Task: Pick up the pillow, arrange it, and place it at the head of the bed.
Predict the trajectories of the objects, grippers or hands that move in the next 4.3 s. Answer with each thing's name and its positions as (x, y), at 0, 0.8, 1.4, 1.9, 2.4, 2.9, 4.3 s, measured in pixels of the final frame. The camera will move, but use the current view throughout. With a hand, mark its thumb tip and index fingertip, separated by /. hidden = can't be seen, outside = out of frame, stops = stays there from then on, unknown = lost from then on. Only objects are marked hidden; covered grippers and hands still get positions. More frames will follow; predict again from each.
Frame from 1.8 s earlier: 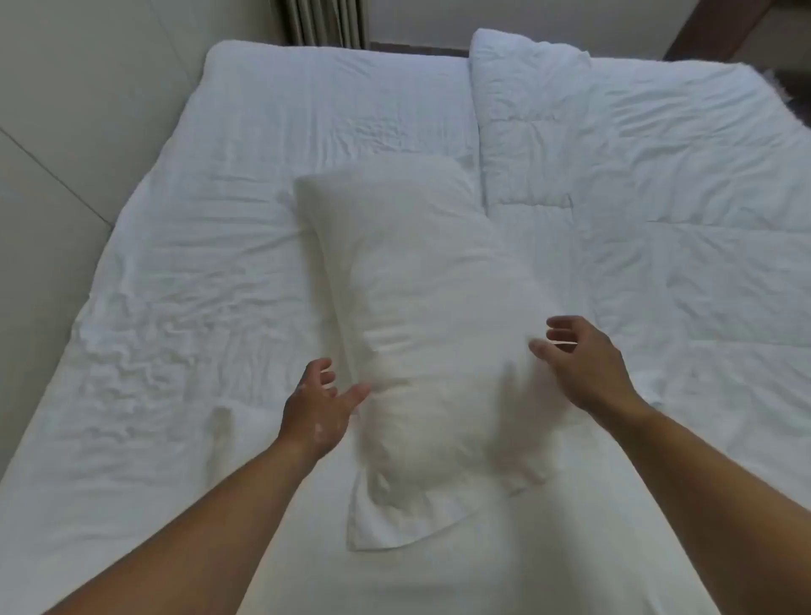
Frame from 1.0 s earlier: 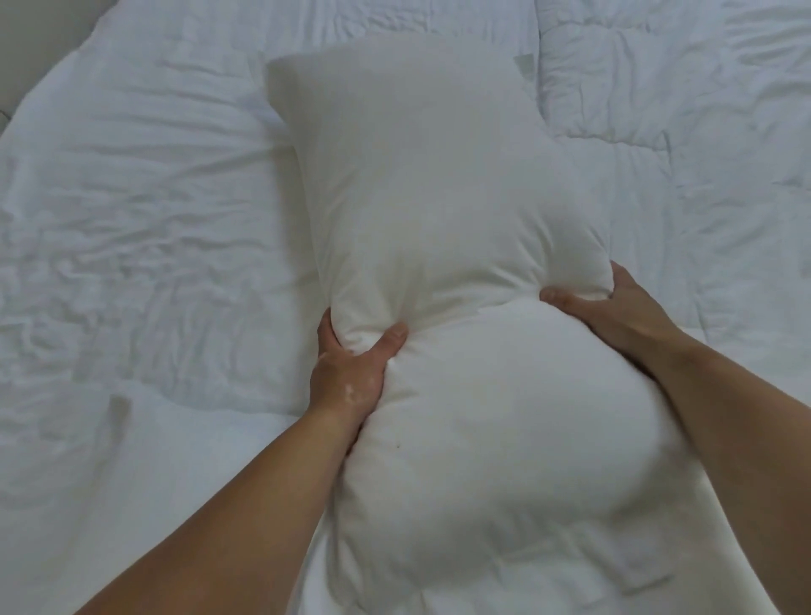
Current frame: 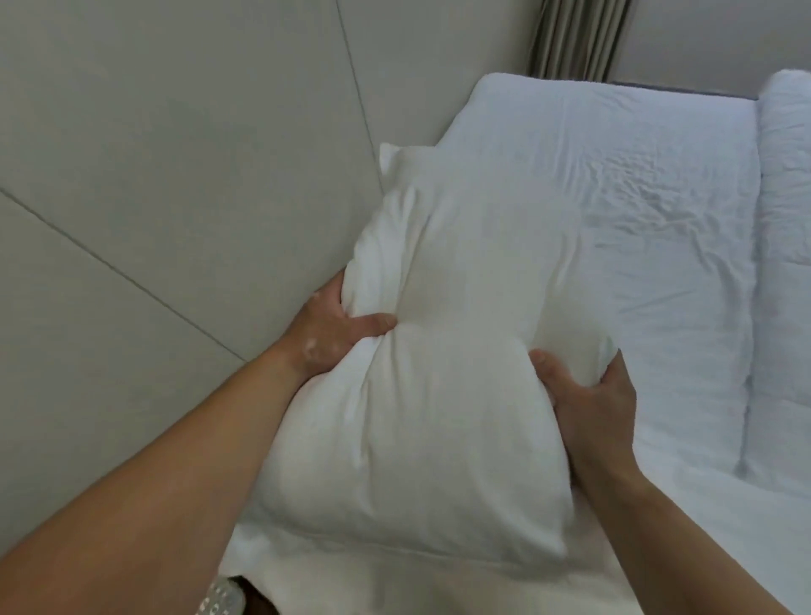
white pillow: (450, 361) (296, 366) (276, 388) (285, 393) (226, 358) (233, 367) (290, 400)
left hand: (404, 324)/(375, 269) (220, 390)/(206, 341) (163, 435)/(167, 410) (174, 469)/(147, 451) (96, 441)/(60, 421) (119, 435)/(82, 429) (255, 447)/(206, 401)
right hand: (532, 352)/(566, 330) (302, 447)/(326, 452) (291, 291)/(264, 245) (300, 306)/(292, 284) (275, 266)/(280, 241) (286, 264)/(278, 243) (483, 399)/(489, 354)

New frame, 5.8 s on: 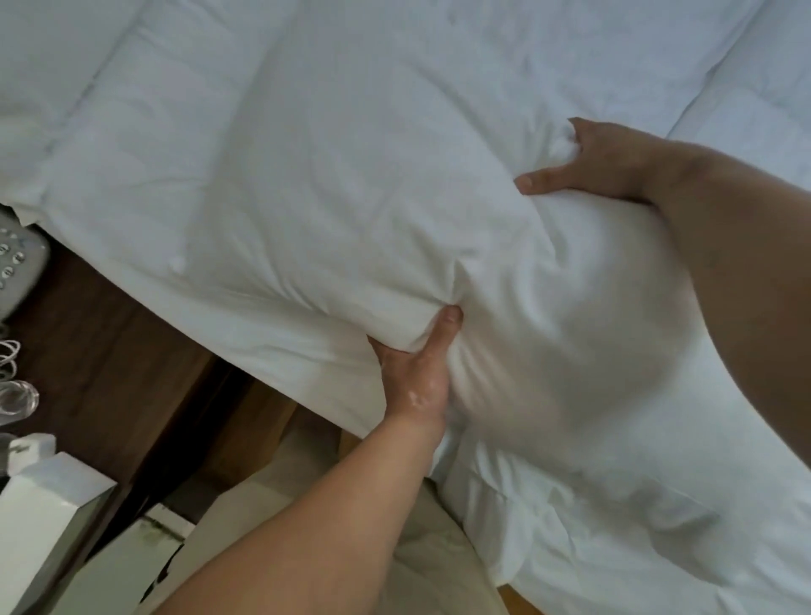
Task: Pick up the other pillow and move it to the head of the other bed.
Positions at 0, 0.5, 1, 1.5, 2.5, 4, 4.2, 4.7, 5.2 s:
white pillow: (488, 260) (501, 301) (576, 333) outside outside outside outside outside outside
left hand: (467, 308)/(400, 300) (453, 339)/(402, 305) (536, 164)/(454, 93) unknown
right hand: (515, 178)/(544, 138) (591, 206)/(611, 134) outside unknown

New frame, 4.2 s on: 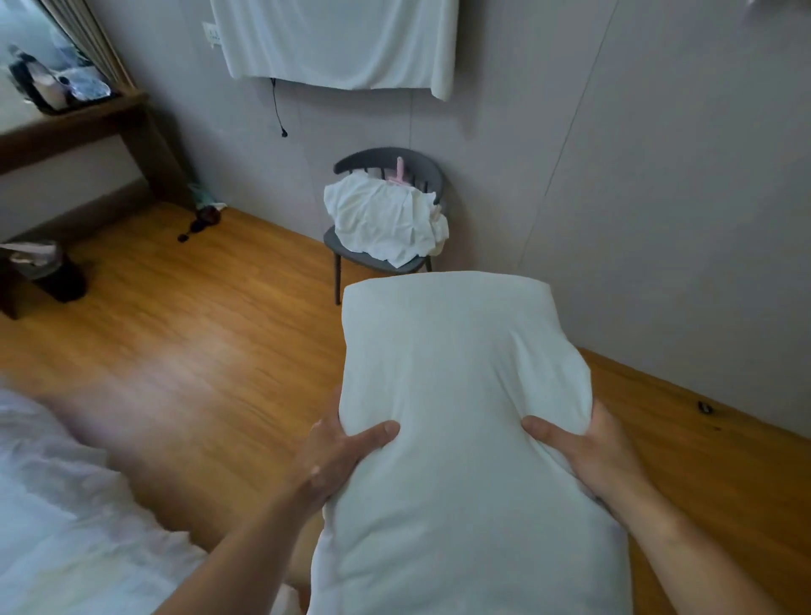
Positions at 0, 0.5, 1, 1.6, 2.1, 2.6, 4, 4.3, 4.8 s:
white pillow: (466, 450) (320, 286) (197, 249) (17, 206) outside outside outside outside outside
left hand: (401, 429)/(372, 385) (272, 277)/(241, 287) (155, 258)/(106, 269) outside outside outside outside outside outside
right hand: (524, 426)/(547, 387) (347, 253)/(361, 244) (212, 212)/(219, 209) (34, 177)/(40, 167) outside outside outside outside outside

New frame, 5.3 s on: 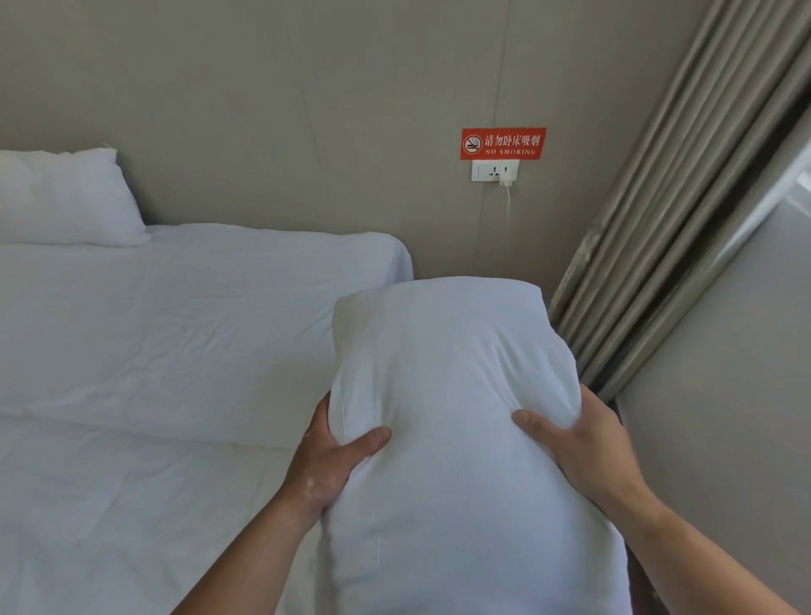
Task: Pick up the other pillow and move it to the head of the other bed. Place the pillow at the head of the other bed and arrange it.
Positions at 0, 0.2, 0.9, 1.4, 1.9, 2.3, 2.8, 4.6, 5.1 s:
white pillow: (459, 444) (423, 356) (349, 229) (312, 210) (292, 245) (293, 255) (298, 246) (295, 181) (288, 183)
left hand: (393, 432)/(351, 384) (362, 337)/(336, 314) (311, 215)/(281, 234) (275, 206)/(247, 226) (284, 251)/(257, 281) (277, 262)/(241, 290) (272, 232)/(271, 222) unknown
right hand: (516, 412)/(537, 386) (470, 328)/(489, 310) (373, 205)/(380, 191) (311, 182)/(311, 173) (289, 220)/(279, 213) (293, 233)/(292, 225) (323, 230)/(325, 224) (336, 176)/(347, 160) (346, 177)/(356, 169)

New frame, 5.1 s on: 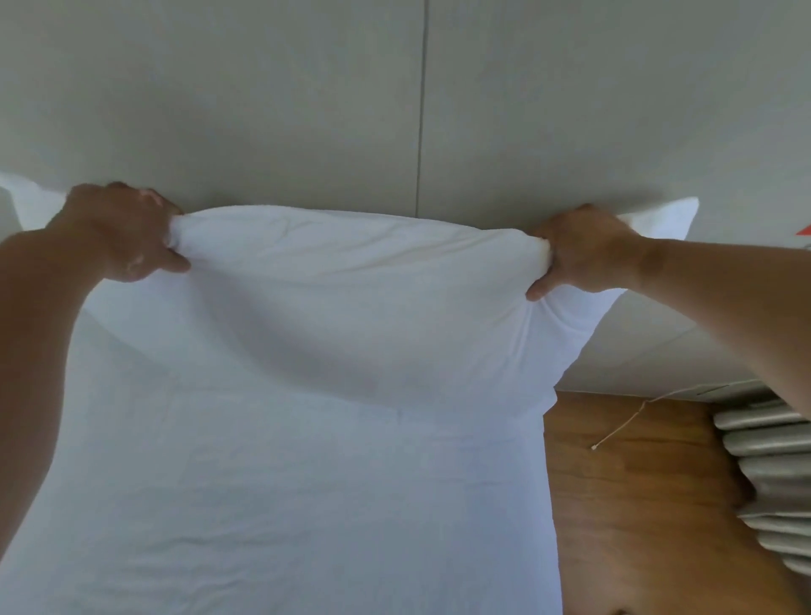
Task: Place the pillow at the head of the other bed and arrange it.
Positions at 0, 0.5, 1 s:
left hand: (195, 265)/(171, 244) (192, 269)/(182, 234) (205, 243)/(187, 188)
right hand: (522, 304)/(533, 264) (501, 288)/(512, 243) (498, 288)/(507, 228)

